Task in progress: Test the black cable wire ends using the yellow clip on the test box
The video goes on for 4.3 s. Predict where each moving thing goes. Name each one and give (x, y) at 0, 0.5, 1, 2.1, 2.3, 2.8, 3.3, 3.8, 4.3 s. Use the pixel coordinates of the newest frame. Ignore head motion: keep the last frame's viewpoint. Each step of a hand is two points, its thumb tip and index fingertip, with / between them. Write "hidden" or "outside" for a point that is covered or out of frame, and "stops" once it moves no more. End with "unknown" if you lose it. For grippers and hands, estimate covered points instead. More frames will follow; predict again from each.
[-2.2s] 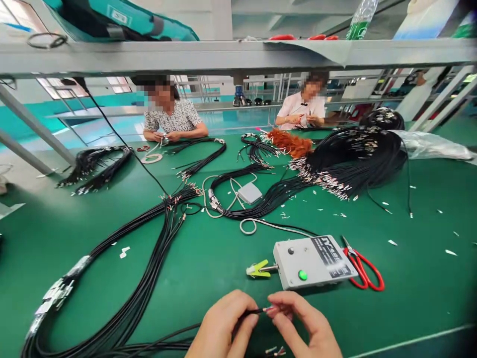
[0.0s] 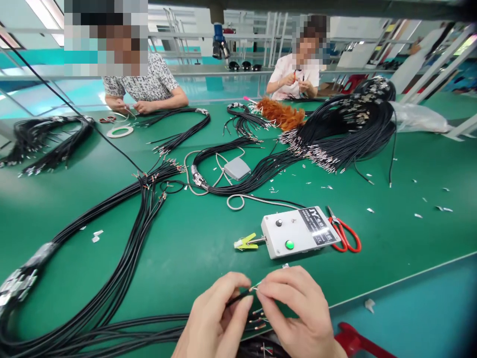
black cable with stripped ends: (243, 294) (239, 292) (238, 282) (235, 278) (235, 279) (230, 279) (229, 277) (239, 278) (235, 272)
left hand: (246, 295)/(251, 301) (245, 291)/(246, 302) (248, 283)/(241, 293) (239, 264)/(235, 271) (237, 264)/(232, 276) (232, 267)/(230, 271) (234, 279)/(230, 290) (247, 278)/(243, 271) (231, 270)/(235, 280)
right hand: (266, 289)/(261, 297) (262, 268)/(260, 276) (255, 276)/(252, 281) (238, 275)/(239, 289) (241, 273)/(240, 282) (233, 277)/(233, 286) (242, 289)/(239, 290) (238, 279)/(241, 286) (256, 274)/(249, 281)

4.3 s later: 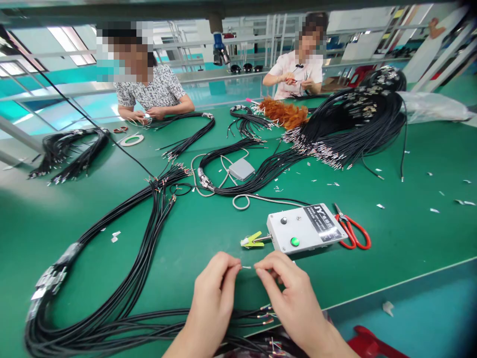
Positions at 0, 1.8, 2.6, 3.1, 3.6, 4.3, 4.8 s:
black cable with stripped ends: (241, 267) (236, 245) (160, 218) hidden hidden hidden hidden
left hand: (237, 266)/(241, 276) (239, 241)/(239, 250) (160, 224)/(155, 218) unknown
right hand: (261, 269)/(255, 276) (305, 257)/(297, 257) unknown

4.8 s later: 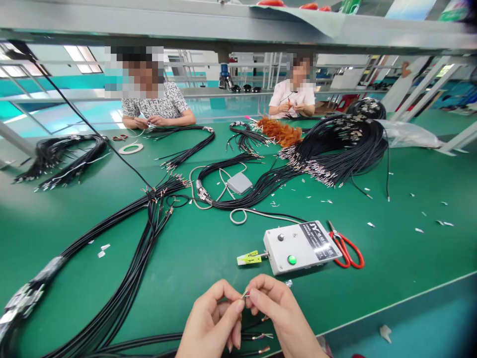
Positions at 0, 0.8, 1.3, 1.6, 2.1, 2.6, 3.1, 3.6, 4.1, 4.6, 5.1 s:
black cable with stripped ends: (241, 299) (241, 298) (242, 298) (232, 278) (232, 262) (234, 260) (234, 261) (174, 232) (187, 233) stops
left hand: (247, 297)/(239, 310) (246, 288)/(241, 297) (241, 292)/(242, 307) (235, 270)/(230, 282) (234, 257)/(231, 267) (235, 255)/(234, 265) (234, 256)/(232, 264) (178, 234)/(174, 224) (241, 301)/(245, 314) (248, 303)/(253, 319) (243, 299)/(247, 309)
right hand: (249, 291)/(248, 301) (250, 293)/(250, 307) (247, 297)/(247, 305) (253, 263)/(254, 260) (255, 258)/(254, 259) (261, 262)/(258, 250) (301, 282)/(295, 285) (266, 339)/(257, 337) unknown

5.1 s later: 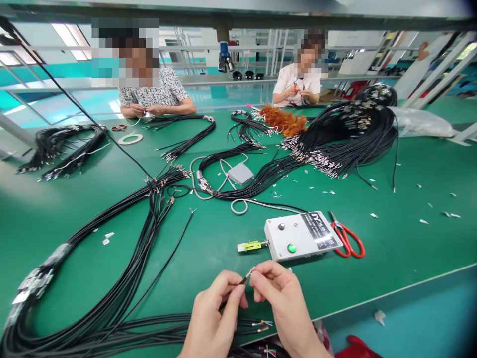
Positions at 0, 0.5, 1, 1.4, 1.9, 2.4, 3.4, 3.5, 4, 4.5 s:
black cable with stripped ends: (243, 280) (242, 279) (251, 276) (247, 277) (232, 265) (233, 252) (234, 251) (234, 252) (187, 220) hidden
left hand: (243, 285)/(247, 294) (243, 282)/(245, 290) (250, 278)/(255, 283) (241, 276)/(250, 281) (230, 261)/(233, 273) (233, 248)/(232, 258) (236, 246)/(238, 256) (235, 246)/(237, 256) (180, 222)/(179, 213) (242, 310)/(252, 323)
right hand: (250, 274)/(251, 279) (246, 275)/(245, 278) (249, 276)/(251, 288) (264, 274)/(258, 282) (256, 249)/(253, 254) (256, 244)/(255, 246) (305, 265)/(299, 263) (304, 271)/(298, 273) (294, 292)/(285, 293) (284, 293)/(276, 289)

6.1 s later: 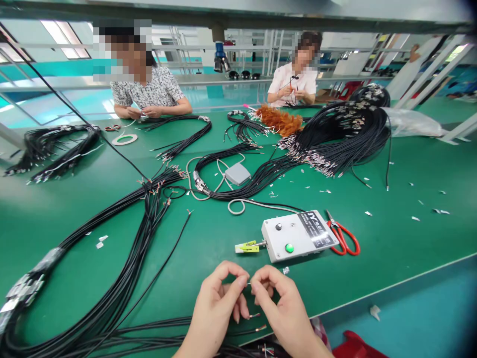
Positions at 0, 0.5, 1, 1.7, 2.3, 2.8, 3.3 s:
black cable with stripped ends: (247, 283) (241, 282) (228, 255) (231, 250) (228, 253) (145, 216) hidden
left hand: (249, 274)/(247, 284) (238, 275)/(240, 290) (230, 251)/(227, 262) (234, 247)/(232, 257) (229, 249)/(227, 257) (142, 208)/(140, 213) (177, 245)/(173, 236)
right hand: (250, 280)/(251, 295) (251, 277)/(248, 284) (251, 245)/(255, 252) (255, 250)/(253, 240) (294, 266)/(289, 268) unknown

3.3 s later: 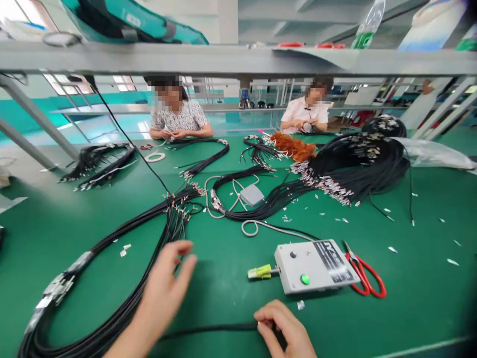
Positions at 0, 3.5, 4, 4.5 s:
black cable with stripped ends: (250, 326) hidden hidden (249, 301)

